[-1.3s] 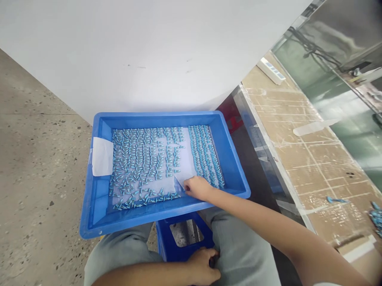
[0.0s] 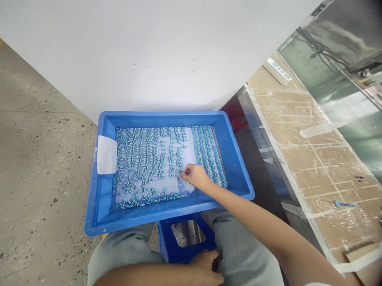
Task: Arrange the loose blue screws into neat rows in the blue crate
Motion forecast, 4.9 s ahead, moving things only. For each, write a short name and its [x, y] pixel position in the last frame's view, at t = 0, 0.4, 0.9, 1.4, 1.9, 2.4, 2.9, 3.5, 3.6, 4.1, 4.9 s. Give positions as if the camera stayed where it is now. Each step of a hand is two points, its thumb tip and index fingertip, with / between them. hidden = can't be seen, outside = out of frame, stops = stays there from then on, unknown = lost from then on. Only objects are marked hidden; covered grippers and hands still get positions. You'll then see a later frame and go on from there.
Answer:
small blue screw: [182, 172] [182, 172] [203, 184] [203, 184] hidden hidden hidden hidden hidden hidden hidden
left hand: outside/[222, 262] outside/[221, 262] outside/[222, 261] outside/[222, 261] outside/[221, 261] outside/[219, 264] [192, 185]/[196, 183] [200, 190]/[202, 192] [200, 190]/[201, 190] [205, 190]/[202, 189] [209, 188]/[203, 190]
right hand: [181, 175]/[186, 174] [184, 175]/[183, 173] [205, 188]/[207, 186] [204, 185]/[206, 185] [186, 169]/[191, 170] [187, 173]/[189, 171] [215, 188]/[212, 186] [205, 191]/[206, 188] [211, 192]/[212, 189] [257, 221]/[254, 217] [256, 218]/[254, 215]

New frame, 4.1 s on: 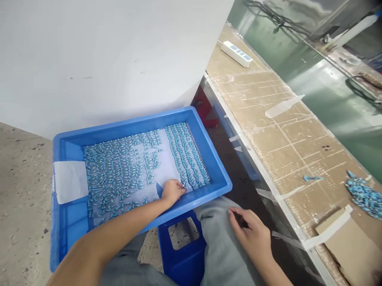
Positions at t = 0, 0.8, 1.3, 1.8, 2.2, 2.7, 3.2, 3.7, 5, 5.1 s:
small blue screw: hidden hidden hidden hidden hidden [159, 152] [163, 154] [177, 194] [188, 188] [188, 188]
left hand: [186, 191]/[184, 190] [189, 188]/[184, 191] [188, 188]/[184, 191] [186, 189]/[182, 190] [188, 189]/[183, 190] [160, 155]/[161, 149] [163, 159]/[163, 160] [175, 198]/[177, 193] [185, 192]/[182, 195] [184, 192]/[182, 194]

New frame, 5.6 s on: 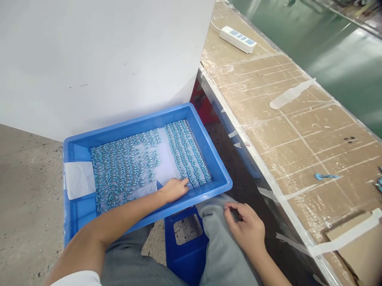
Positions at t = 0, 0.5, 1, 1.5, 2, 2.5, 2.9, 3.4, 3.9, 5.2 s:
small blue screw: hidden hidden [160, 143] [161, 147] [184, 190] [185, 187] [187, 185] [188, 185] [189, 185] hidden
left hand: [185, 189]/[183, 192] [184, 189]/[183, 190] [160, 145]/[160, 143] [161, 149]/[161, 150] [181, 193]/[183, 194] [183, 191]/[184, 194] [183, 191]/[183, 193] [184, 189]/[184, 193] [186, 189]/[186, 191] [158, 141]/[159, 142]

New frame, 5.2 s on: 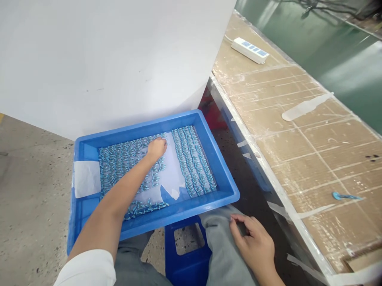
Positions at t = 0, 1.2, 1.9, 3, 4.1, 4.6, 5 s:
small blue screw: [165, 143] [170, 152] [196, 195] [196, 195] [192, 193] hidden hidden
left hand: [165, 145]/[165, 146] [168, 152]/[171, 153] [193, 198]/[189, 199] [191, 198]/[189, 199] [190, 194]/[189, 195] stops

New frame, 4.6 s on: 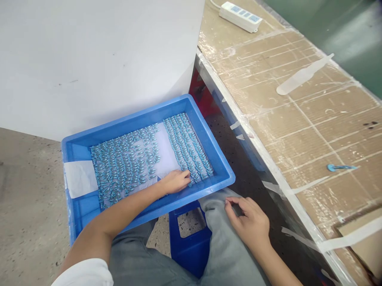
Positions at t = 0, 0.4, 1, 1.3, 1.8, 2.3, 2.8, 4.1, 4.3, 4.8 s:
right hand: [228, 203]/[227, 202] [228, 202]/[227, 202] [228, 202]/[227, 201] [229, 204]/[227, 201] [186, 180]/[188, 177] [187, 186]/[188, 180] [194, 184]/[193, 183] [193, 186]/[191, 183] [193, 186]/[191, 184] [200, 179]/[199, 178]

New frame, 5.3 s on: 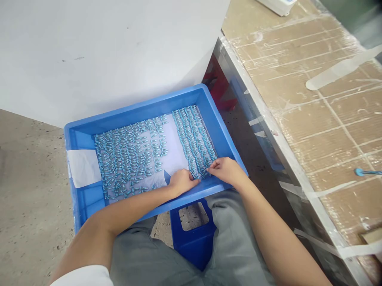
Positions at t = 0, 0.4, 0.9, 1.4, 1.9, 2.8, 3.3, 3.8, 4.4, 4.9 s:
left hand: [199, 181]/[193, 184] [198, 182]/[194, 184] [191, 169]/[187, 171] [196, 175]/[192, 179] [195, 176]/[192, 178] [198, 180]/[193, 185] [196, 178]/[192, 185] [196, 179]/[193, 183] [194, 175]/[191, 179] [195, 175]/[191, 178]

